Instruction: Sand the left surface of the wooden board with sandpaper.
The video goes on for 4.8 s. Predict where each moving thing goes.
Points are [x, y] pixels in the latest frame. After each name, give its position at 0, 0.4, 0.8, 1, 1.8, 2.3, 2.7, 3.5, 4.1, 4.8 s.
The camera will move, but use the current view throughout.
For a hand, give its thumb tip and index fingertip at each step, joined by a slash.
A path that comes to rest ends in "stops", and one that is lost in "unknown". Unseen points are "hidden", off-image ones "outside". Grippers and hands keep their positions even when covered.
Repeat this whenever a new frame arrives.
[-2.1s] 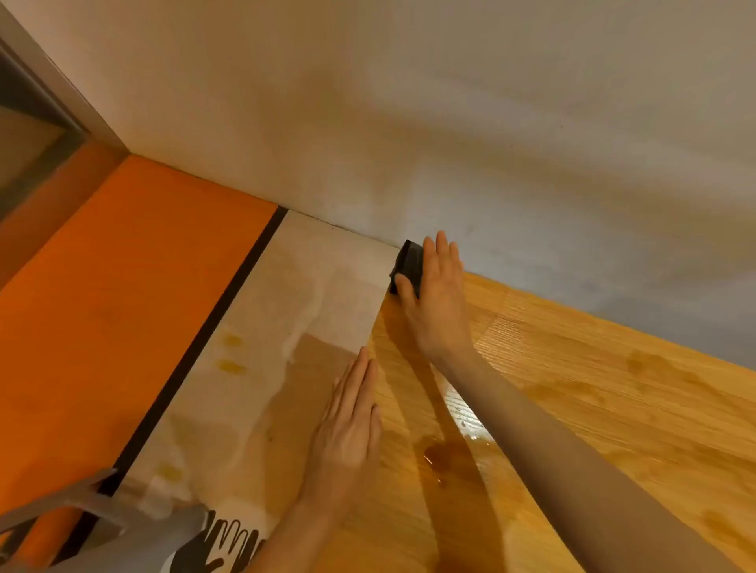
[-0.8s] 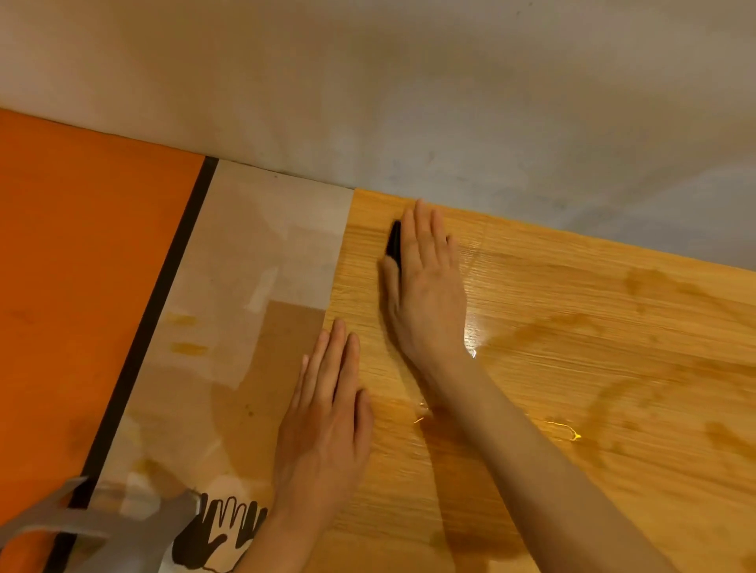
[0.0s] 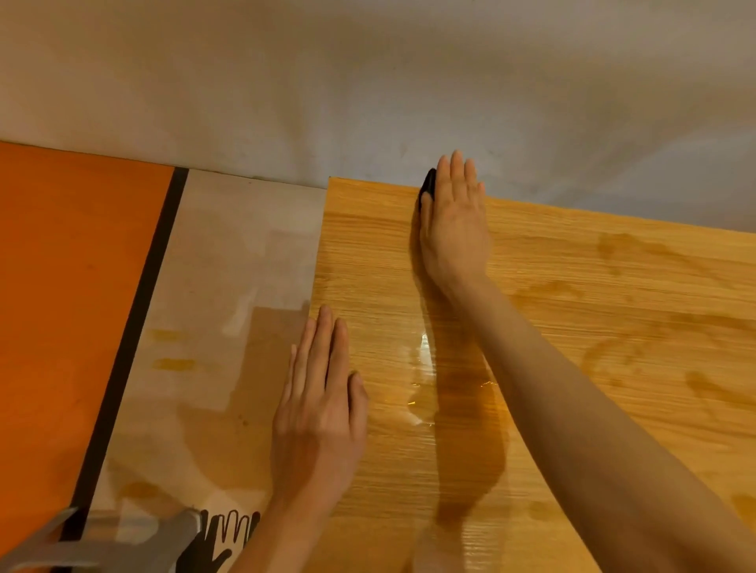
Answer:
black folded sandpaper: [433, 191] [507, 208] [519, 230] [440, 238] [495, 253] [494, 268] [450, 364] [397, 388] [379, 364] [339, 299]
left hand: [350, 372]/[337, 322] [352, 370]/[334, 320] [351, 371]/[337, 318] [355, 373]/[339, 320] [355, 371]/[331, 320] [339, 482]/[302, 432] [329, 482]/[295, 432] [328, 487]/[297, 437] [324, 487]/[299, 438] outside
right hand: [430, 192]/[451, 159] [496, 210]/[527, 180] [519, 233]/[540, 198] [437, 248]/[459, 208] [496, 263]/[492, 229] [493, 281]/[489, 241] [462, 377]/[442, 331] [407, 404]/[386, 355] [395, 363]/[362, 333] [347, 312]/[321, 272]

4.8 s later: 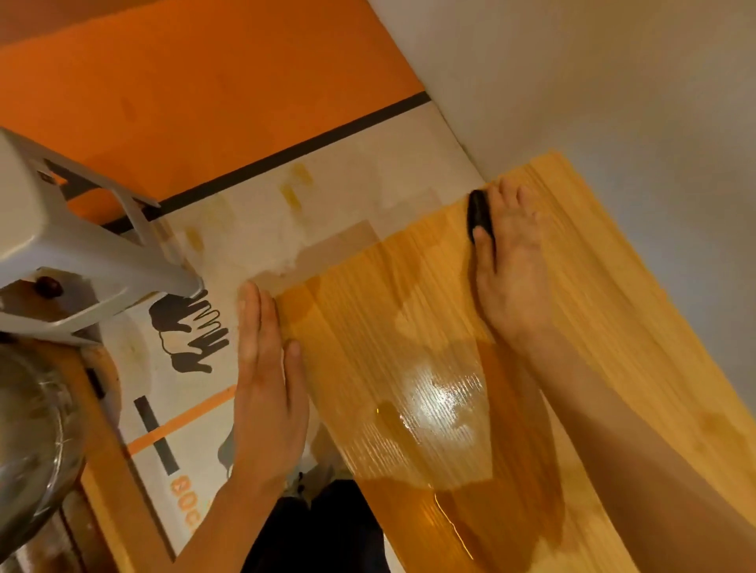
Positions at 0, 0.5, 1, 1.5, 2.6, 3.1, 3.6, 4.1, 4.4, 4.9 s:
black folded sandpaper: [484, 214] [429, 352] [404, 358] [372, 281] [338, 357] [312, 287] [337, 263] [322, 271] [494, 167] [485, 179]
left hand: [290, 339]/[259, 290] [295, 337]/[264, 290] [291, 334]/[251, 289] [299, 359]/[266, 312] [301, 356]/[268, 312] [290, 358]/[260, 314] [297, 340]/[256, 298] [294, 344]/[256, 299] [309, 333]/[269, 278] [415, 277]/[405, 222]
right hand: [481, 225]/[494, 186] [438, 366]/[429, 318] [414, 371]/[403, 320] [383, 297]/[377, 248] [352, 374]/[340, 325] [331, 295]/[310, 254] [327, 246]/[339, 247] [314, 254]/[332, 256] [500, 149]/[504, 172] [487, 166]/[483, 169]

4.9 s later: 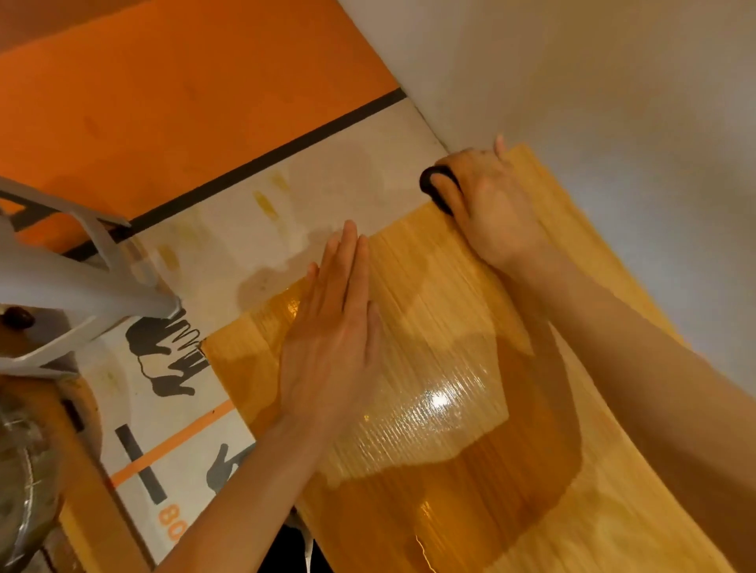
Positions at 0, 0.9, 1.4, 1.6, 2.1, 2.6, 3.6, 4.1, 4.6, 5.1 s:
black folded sandpaper: [442, 184] [532, 155] [635, 273] [573, 199] [641, 285] [595, 347] [722, 390] [741, 414] [697, 391] [659, 396]
left hand: [367, 300]/[351, 241] [382, 305]/[380, 254] [381, 306]/[375, 254] [380, 304]/[375, 254] [385, 304]/[381, 251] [395, 317]/[402, 268] [462, 345]/[486, 300] [472, 349]/[485, 299] [468, 345]/[485, 299] [463, 342]/[481, 298]
right hand: [441, 171]/[441, 174] [524, 142]/[541, 152] [642, 266]/[637, 271] [573, 196]/[579, 191] [646, 294]/[656, 274] [590, 367]/[606, 332] [714, 397]/[748, 379] [741, 430]/outside [704, 408]/[722, 376] [671, 410]/[677, 371]

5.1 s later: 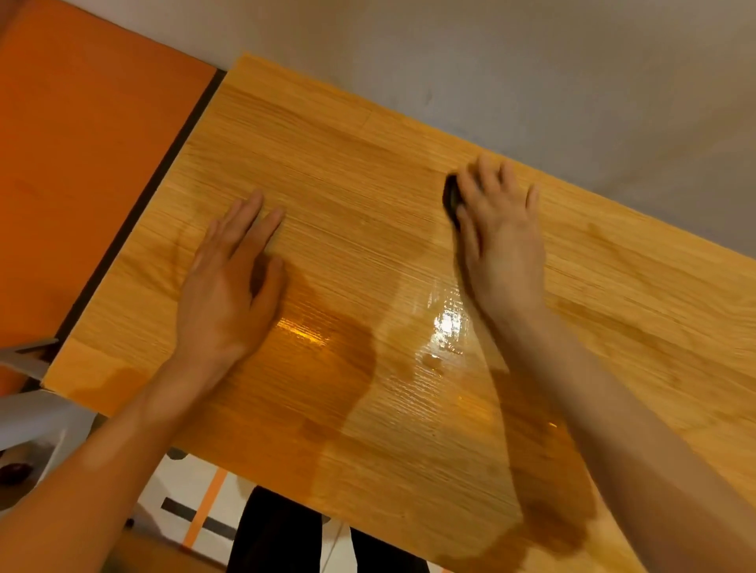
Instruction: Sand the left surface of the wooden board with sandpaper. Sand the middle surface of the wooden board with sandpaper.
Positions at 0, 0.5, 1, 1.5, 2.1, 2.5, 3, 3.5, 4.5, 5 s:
black folded sandpaper: [459, 197] [430, 241] [463, 296] [453, 343] [412, 365] [429, 394] [367, 477] [314, 482] [187, 422] [101, 388]
left hand: [274, 253]/[270, 208] [270, 260]/[271, 209] [203, 290]/[217, 239] [201, 292]/[214, 243] [202, 287]/[217, 238] [164, 312]/[184, 262] [157, 329]/[178, 282] [154, 326]/[179, 282] [111, 337]/[139, 300] [101, 329]/[141, 301]
right hand: [467, 203]/[465, 168] [431, 254]/[438, 213] [461, 313]/[485, 273] [446, 363]/[480, 325] [398, 387]/[433, 348] [425, 417]/[448, 370] [366, 503]/[376, 441] [311, 509]/[319, 452] [186, 438]/[204, 393] [141, 412]/[102, 386]

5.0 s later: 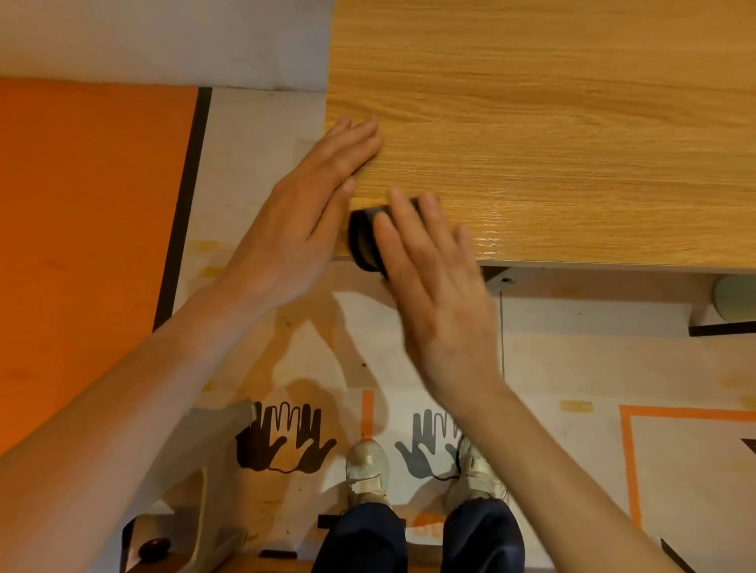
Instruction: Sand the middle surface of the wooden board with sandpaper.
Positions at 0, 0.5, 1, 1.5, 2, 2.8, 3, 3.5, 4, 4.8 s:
black folded sandpaper: [377, 236] [382, 240] [499, 239] [656, 242] outside outside [729, 234] outside outside outside
left hand: [346, 177]/[371, 138] [339, 178]/[365, 141] [384, 179]/[405, 127] [531, 202]/[529, 150] [537, 201]/[529, 151] [654, 126]/[630, 63] [656, 128]/[630, 72] [655, 130]/[623, 75] [646, 134]/[616, 81] [639, 139]/[617, 83]
right hand: [412, 267]/[402, 204] [424, 261]/[405, 219] [529, 266]/[513, 219] [655, 270]/[686, 214] outside outside [744, 247]/[725, 201] [738, 224]/[753, 164] outside outside

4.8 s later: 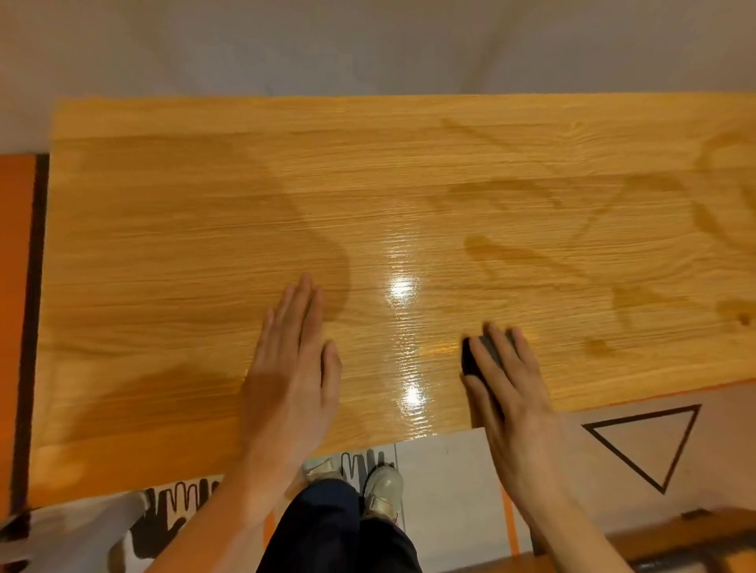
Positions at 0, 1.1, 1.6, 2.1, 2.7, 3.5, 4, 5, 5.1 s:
black folded sandpaper: [483, 358] [435, 301] [417, 294] [440, 309] [464, 255] [481, 182] [454, 166] [419, 116] [426, 110]
left hand: [327, 338]/[311, 289] [327, 338]/[314, 289] [331, 338]/[314, 288] [316, 203]/[293, 164] [318, 204]/[296, 167] [318, 205]/[296, 171] [319, 209]/[297, 175] [302, 179]/[270, 139] [297, 176]/[267, 139]
right hand: [470, 378]/[473, 335] [432, 317]/[423, 280] [418, 306]/[404, 270] [456, 328]/[434, 276] [467, 264]/[455, 229] [483, 194]/[475, 158] [461, 177]/[448, 141] [427, 135]/[415, 94] [433, 119]/[427, 87]

